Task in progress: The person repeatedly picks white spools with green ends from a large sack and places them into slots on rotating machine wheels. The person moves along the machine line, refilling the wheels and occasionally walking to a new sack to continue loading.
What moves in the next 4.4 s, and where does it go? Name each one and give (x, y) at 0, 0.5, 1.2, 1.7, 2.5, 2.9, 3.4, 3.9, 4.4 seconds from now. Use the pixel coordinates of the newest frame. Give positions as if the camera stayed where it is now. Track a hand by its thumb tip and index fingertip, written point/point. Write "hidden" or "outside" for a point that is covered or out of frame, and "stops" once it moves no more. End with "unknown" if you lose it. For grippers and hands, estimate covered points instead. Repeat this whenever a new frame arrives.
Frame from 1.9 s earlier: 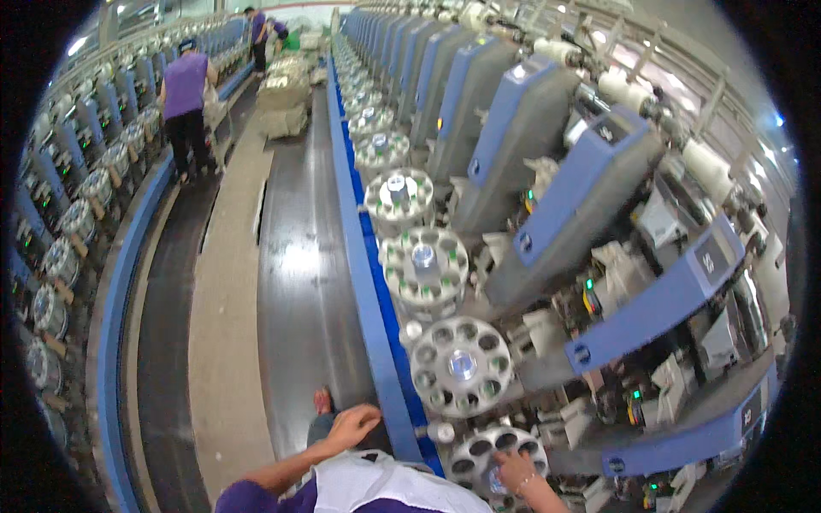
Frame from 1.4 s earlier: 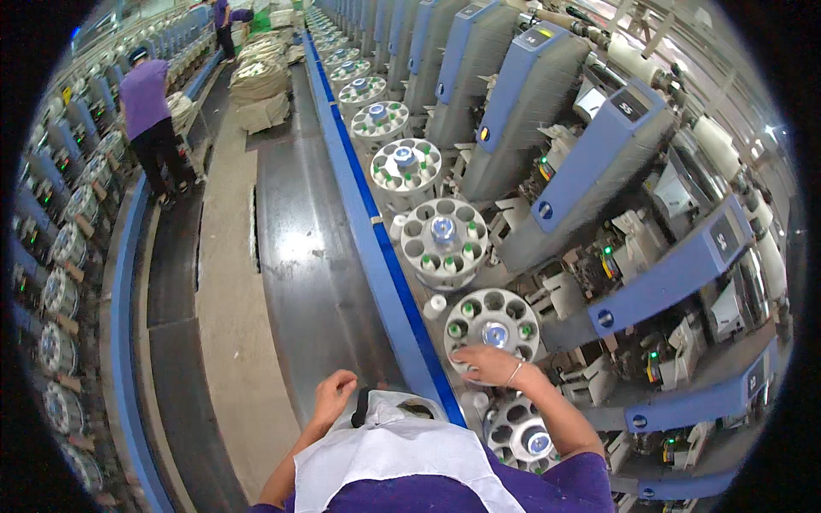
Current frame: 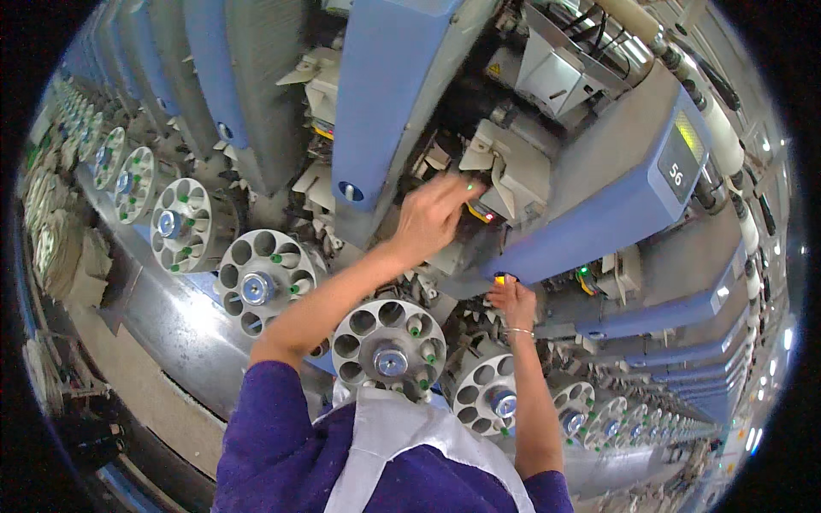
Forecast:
left hand: (458, 200)/(473, 190) (620, 24)/(612, 5) (555, 466)/(563, 461) (523, 463)/(521, 459) (609, 473)/(606, 472) (620, 446)/(617, 444) (651, 465)/(649, 465) (667, 449)/(665, 448) (669, 451)/(667, 450)
right hand: (503, 276)/(495, 285) (502, 283)/(506, 295) (478, 395)/(480, 386) (552, 479)/(551, 476) outside (613, 498)/(612, 498) (619, 505)/(616, 505) (646, 489)/(644, 489) (659, 484)/(658, 484)

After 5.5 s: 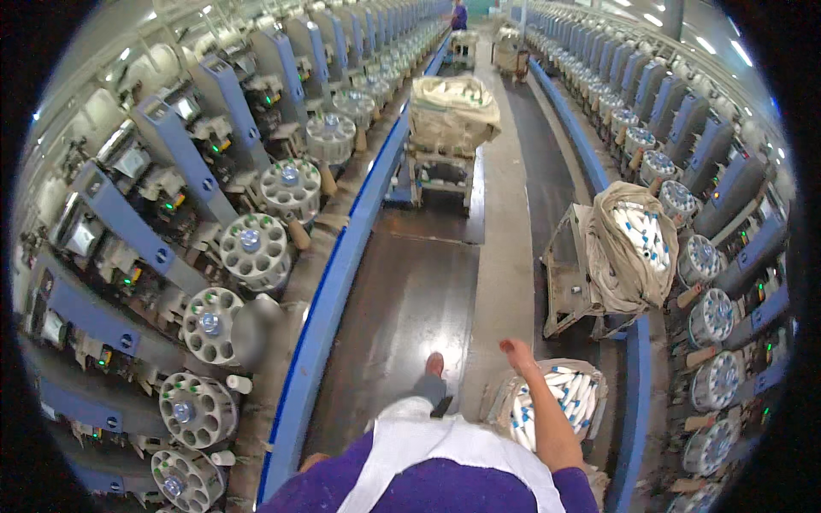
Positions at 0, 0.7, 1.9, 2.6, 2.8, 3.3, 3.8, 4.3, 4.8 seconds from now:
bunch of white spools with green ends: hidden hidden (447, 97) (449, 108) (447, 113) (460, 94) (476, 61) (462, 62) (447, 59)
white spool with green ends: hidden hidden (456, 93) (456, 93) (455, 102) (458, 94) (476, 58) (465, 55) (418, 55)
left hand: (336, 452)/(332, 454) (486, 192)/(487, 191) (462, 98)/(460, 96) (466, 107)/(464, 106) (466, 111)/(463, 111) (471, 95)/(469, 93) (482, 63)/(478, 61) (460, 57)/(454, 58) (446, 56)/(441, 60)
right hand: (508, 354)/(501, 348) (575, 299)/(575, 307) (517, 113)/(515, 115) (461, 96)/(456, 99) (456, 103)/(452, 106) (456, 94)/(456, 99) (483, 59)/(473, 65) (464, 55)/(460, 57) (413, 53)/(412, 55)

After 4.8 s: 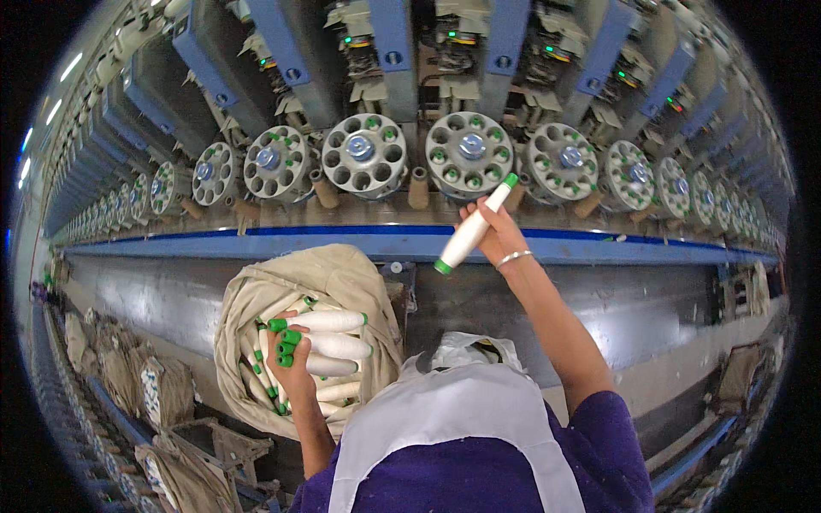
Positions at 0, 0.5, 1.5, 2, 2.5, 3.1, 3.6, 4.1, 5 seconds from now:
bunch of white spools with green ends: (323, 344) (301, 246) (308, 188) (291, 209) (299, 208) (299, 199) (306, 194) (324, 160) (321, 199)
white spool with green ends: (476, 224) (398, 144) (390, 151) (390, 151) (390, 151) (390, 151) hidden hidden hidden
left hand: (306, 338)/(293, 321) (267, 253)/(263, 251) (268, 189)/(271, 193) (237, 212)/(246, 212) (250, 215)/(258, 216) (251, 205)/(260, 203) (266, 195)/(271, 197) (313, 149)/(310, 152) (270, 200)/(285, 200)
right hand: (482, 203)/(481, 204) (390, 144)/(390, 142) (399, 150)/(409, 160) (334, 181)/(340, 191) (340, 149)/(348, 158) (352, 166)/(358, 173) (366, 167)/(371, 168) (350, 130)/(335, 147) (360, 153)/(352, 156)

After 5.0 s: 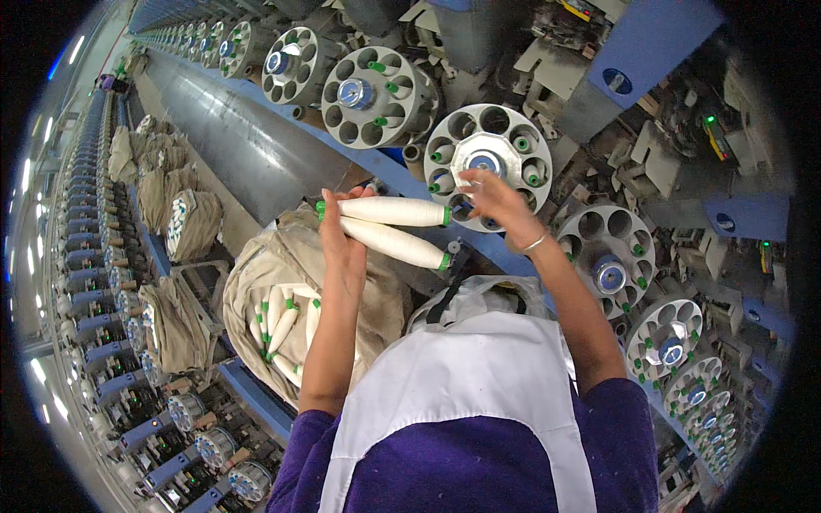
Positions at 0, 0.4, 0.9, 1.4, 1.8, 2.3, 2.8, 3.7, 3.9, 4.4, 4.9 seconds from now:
bunch of white spools with green ends: (389, 227) (396, 229) (438, 216) (391, 227) (418, 230) (486, 220) hidden hidden hidden hidden hidden
white spool with green ends: hidden hidden hidden hidden hidden hidden hidden (335, 280) (337, 233) (374, 212) (404, 204)
left hand: (323, 193)/(344, 200) (333, 184)/(353, 193) (413, 169)/(419, 163) (319, 208)/(334, 201) (356, 204)/(373, 200) (487, 226)/(469, 210) (392, 255)/(382, 247) (303, 254)/(318, 260) (286, 213)/(309, 214) (324, 220)/(341, 216) (348, 173)/(366, 178)
right hand: (474, 194)/(465, 181) (468, 207)/(467, 219) (451, 216)/(455, 197) (471, 213)/(471, 222) (497, 199)/(492, 215) (524, 179)/(521, 198) (493, 161)/(506, 173) (382, 227)/(375, 217) (385, 237)/(386, 240) (478, 158)/(478, 174) (476, 197)/(484, 209)

